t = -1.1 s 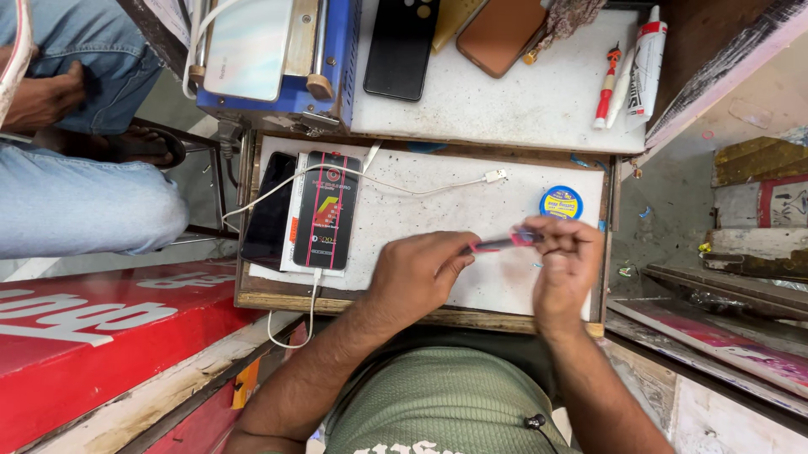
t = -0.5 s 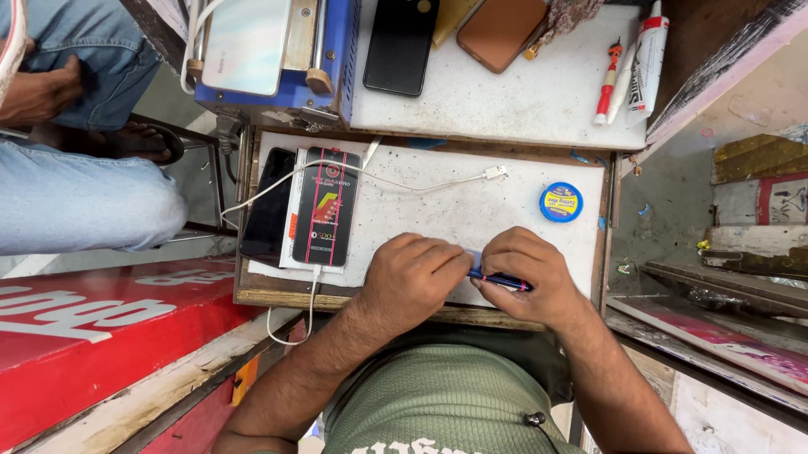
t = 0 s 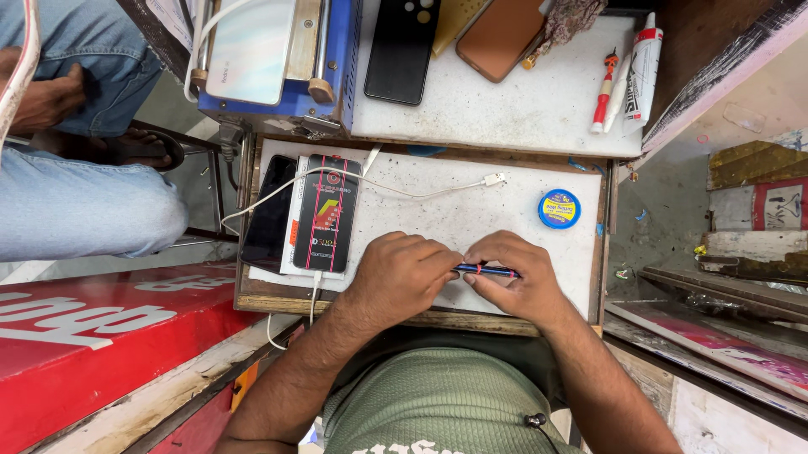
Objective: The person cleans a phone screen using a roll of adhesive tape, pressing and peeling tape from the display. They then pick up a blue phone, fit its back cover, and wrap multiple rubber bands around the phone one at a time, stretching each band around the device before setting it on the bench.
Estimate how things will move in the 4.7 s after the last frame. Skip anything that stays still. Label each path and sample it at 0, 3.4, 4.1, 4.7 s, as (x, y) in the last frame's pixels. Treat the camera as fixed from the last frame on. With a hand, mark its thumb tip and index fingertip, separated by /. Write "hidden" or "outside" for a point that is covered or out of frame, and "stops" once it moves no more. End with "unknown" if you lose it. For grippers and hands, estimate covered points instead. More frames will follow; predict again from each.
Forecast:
blue phone with black screen: (482, 270) (445, 231) (442, 231) (455, 253)
pink rubber band: hidden hidden (569, 81) (487, 210)
left hand: (453, 276)/(456, 262) (438, 226)/(439, 211) (434, 226)/(436, 207) (446, 237)/(457, 210)

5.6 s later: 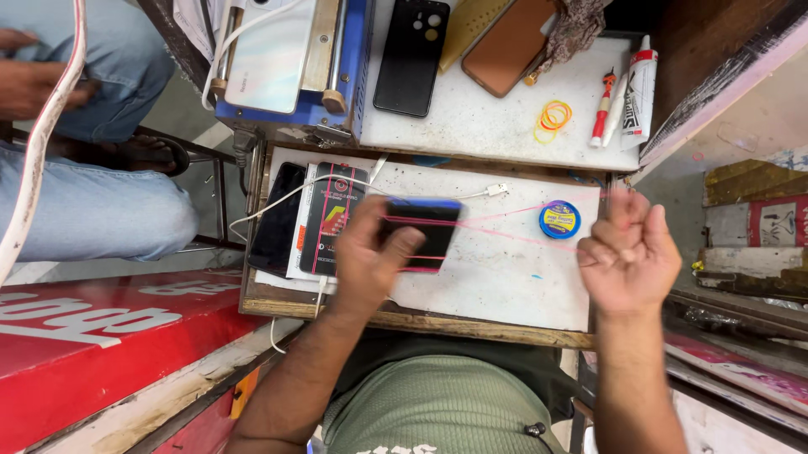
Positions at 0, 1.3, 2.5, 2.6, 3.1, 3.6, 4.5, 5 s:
blue phone with black screen: (417, 235) (490, 255) (494, 288) (492, 287) (493, 298) (477, 304) (414, 256) (436, 280)
pink rubber band: (511, 224) (510, 240) (529, 291) (527, 288) (518, 290) (478, 260) (415, 212) (441, 268)
yellow rubber band: hidden hidden hidden hidden hidden hidden (478, 259) (511, 264)
left hand: (423, 236)/(422, 212) (503, 283)/(496, 249) (493, 321)/(508, 273) (490, 320)/(506, 271) (500, 335)/(499, 283) (485, 314)/(494, 294) (385, 261)/(456, 247) (424, 316)/(471, 286)
right hand: (673, 204)/(630, 203) (512, 272)/(509, 258) (556, 215)/(535, 257) (552, 217)/(530, 255) (534, 251)/(516, 279) (528, 243)/(517, 270) (492, 254)/(485, 261) (559, 250)/(520, 253)

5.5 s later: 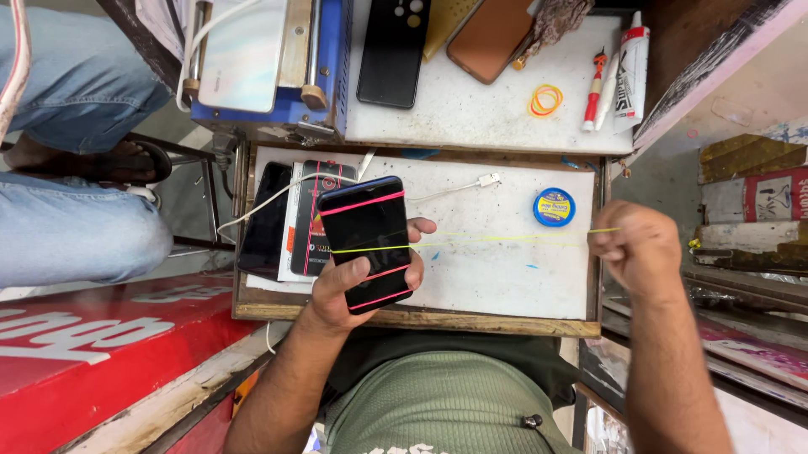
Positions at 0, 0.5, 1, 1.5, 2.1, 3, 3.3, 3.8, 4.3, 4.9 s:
blue phone with black screen: (367, 245) (461, 253) (479, 307) (471, 249) (444, 270) (469, 253) (470, 257) (477, 267) stops
pink rubber band: (361, 203) (480, 224) (498, 310) (490, 234) (449, 214) (474, 205) (472, 207) (477, 213) (483, 216) (486, 216)
yellow rubber band: (473, 241) (459, 254) (472, 295) (459, 264) (445, 256) (466, 242) (466, 246) (476, 256) (480, 262) (481, 264)
left hand: (372, 270)/(417, 235) (457, 280)/(452, 233) (462, 329)/(483, 262) (467, 280)/(472, 228) (419, 248)/(477, 269) (432, 246)/(445, 235) (444, 249)/(446, 237) (469, 272)/(463, 255) (477, 281)/(468, 255) (475, 277)/(467, 262)
right hand: (612, 221)/(602, 240) (505, 300)/(483, 246) (638, 212)/(564, 205) (480, 290)/(482, 278) (512, 259)/(488, 260) (493, 230)/(474, 213) (490, 231)/(469, 215) (487, 241)/(464, 224) (492, 245)/(475, 227) (489, 244)/(476, 224)

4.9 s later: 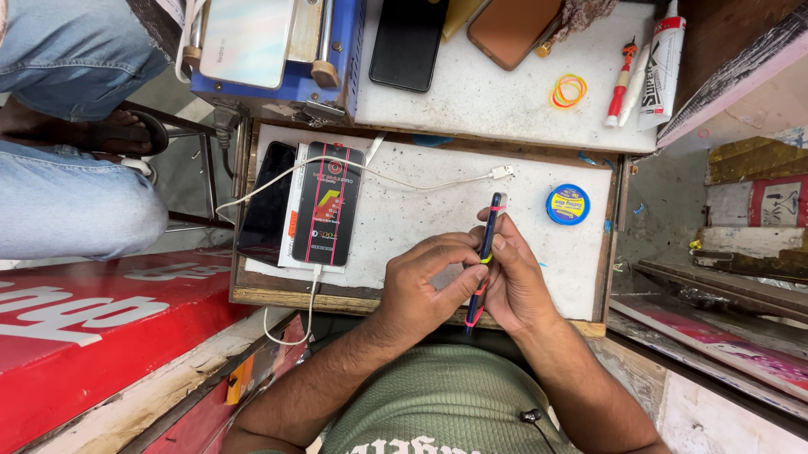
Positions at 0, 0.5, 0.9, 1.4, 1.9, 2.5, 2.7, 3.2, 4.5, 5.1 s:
blue phone with black screen: (484, 261) (455, 242) (438, 235) (439, 234) (438, 237) (432, 247) (451, 261) (459, 283) (440, 226) (494, 263)
pink rubber band: (495, 209) (464, 187) (442, 188) (442, 187) (437, 192) (428, 205) (451, 218) (460, 247) (435, 177) (462, 227)
yellow rubber band: (486, 259) (456, 232) (440, 226) (440, 226) (439, 230) (437, 241) (459, 257) (464, 289) (453, 218) hidden
yellow rubber band: hidden hidden hidden hidden hidden (558, 126) (487, 226) (499, 239) (459, 217) (492, 258)
left hand: (480, 272)/(473, 256) (442, 238)/(449, 214) (435, 233)/(432, 210) (434, 232)/(432, 209) (433, 231)/(436, 204) (433, 235)/(435, 204) (449, 249)/(457, 218) (451, 278)/(470, 241) (441, 208)/(439, 184) (487, 263)/(485, 239)
right hand: (496, 238)/(483, 217) (515, 242)/(498, 208) (572, 128)/(578, 112) (587, 53)/(589, 43) (560, 62)/(564, 55) (556, 113)/(558, 108) (490, 225)/(493, 214) (495, 251)/(510, 222) (496, 311)/(496, 282) (591, 260)/(506, 238)

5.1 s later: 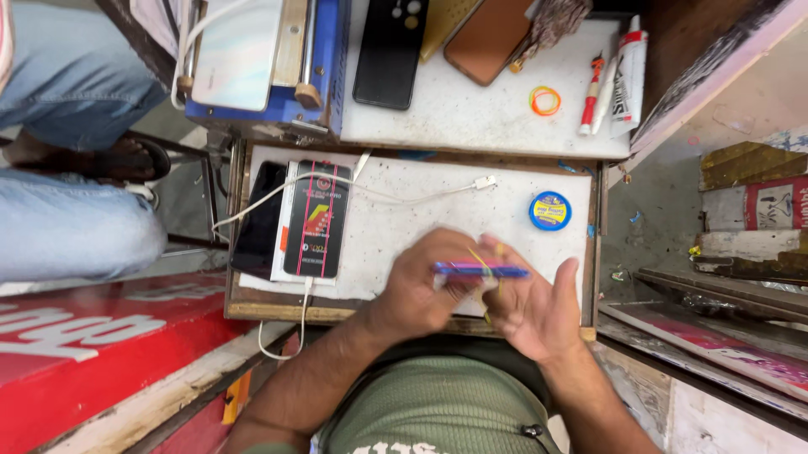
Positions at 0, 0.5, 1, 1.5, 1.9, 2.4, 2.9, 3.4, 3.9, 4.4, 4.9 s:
blue phone with black screen: (480, 270) (487, 277) (482, 310) (466, 299) (483, 249) (474, 243) (465, 232) (392, 252) (408, 259) (408, 262) (444, 287)
pink rubber band: (450, 237) (474, 279) (496, 294) (476, 260) (529, 218) (525, 223) (515, 226) (418, 300) (428, 306) (427, 311) (443, 338)
yellow rubber band: hidden hidden (476, 319) (474, 301) (496, 241) (491, 239) (482, 231) (397, 264) (412, 271) (414, 276) (444, 306)
yellow rubber band: (484, 267) (504, 267) (494, 310) (464, 317) (481, 261) (474, 251) (461, 242) (381, 258) (396, 261) (398, 266) (432, 285)
yellow-green rubber band: hidden hidden hidden hidden hidden hidden hidden hidden (550, 98) (562, 77) (475, 241)
red rubber band: (545, 101) (545, 101) (545, 101) (545, 101) (545, 101) (545, 101) (545, 101) (545, 101) (588, 59) (575, 43) (575, 43)
left hand: (474, 270)/(469, 246) (464, 288)/(475, 267) (486, 320)/(484, 283) (468, 291)/(465, 261) (426, 274)/(423, 250) (420, 267)/(415, 253) (422, 266)/(406, 241) (368, 223)/(373, 209) (392, 233)/(396, 214) (398, 238)/(400, 218) (443, 275)/(459, 256)
right hand: (580, 265)/(496, 247) (514, 283)/(496, 264) (557, 277)/(520, 283) (505, 258)/(496, 251) (546, 225)/(526, 208) (535, 231)/(517, 211) (517, 231)/(503, 212) (549, 138)/(556, 124) (577, 71)/(586, 59) (554, 71)/(560, 70) (474, 257)/(472, 257)

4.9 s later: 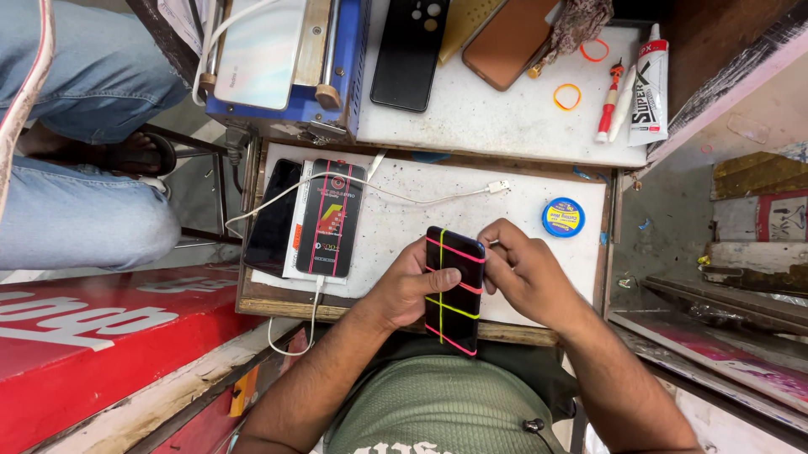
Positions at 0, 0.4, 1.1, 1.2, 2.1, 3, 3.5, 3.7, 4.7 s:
blue phone with black screen: (453, 290) (439, 261) (483, 280) (481, 274) (455, 296) (482, 228) (574, 116) (582, 72) (551, 10)
pink rubber band: (451, 340) (441, 313) hidden hidden (429, 342) (429, 226) (546, 68) (580, 23) hidden
yellow rubber band: (452, 309) (440, 279) hidden hidden (453, 317) (472, 230) (567, 104) (582, 53) outside
yellow rubber band: (441, 288) (428, 264) (482, 282) (485, 274) (446, 296) (481, 220) (582, 111) (592, 71) (562, 7)
yellow-green rubber band: (485, 245) (461, 240) (504, 278) (513, 257) (468, 306) (485, 244) (560, 122) (571, 71) (539, 12)
left hand: (453, 277)/(468, 259) (441, 241)/(440, 223) (482, 288)/(483, 271) (481, 282)/(479, 265) (469, 290)/(458, 260) (434, 249)/(422, 201) (421, 231)/(418, 195) (415, 241)/(417, 214) (299, 147)/(280, 114)
right hand: (483, 261)/(481, 260) (506, 324)/(493, 284) (525, 267)/(484, 254) (513, 263)/(489, 254) (493, 260)/(491, 254) (541, 224)/(535, 214) (589, 159)/(610, 124) (572, 111)/(595, 86) (569, 136)/(567, 117)

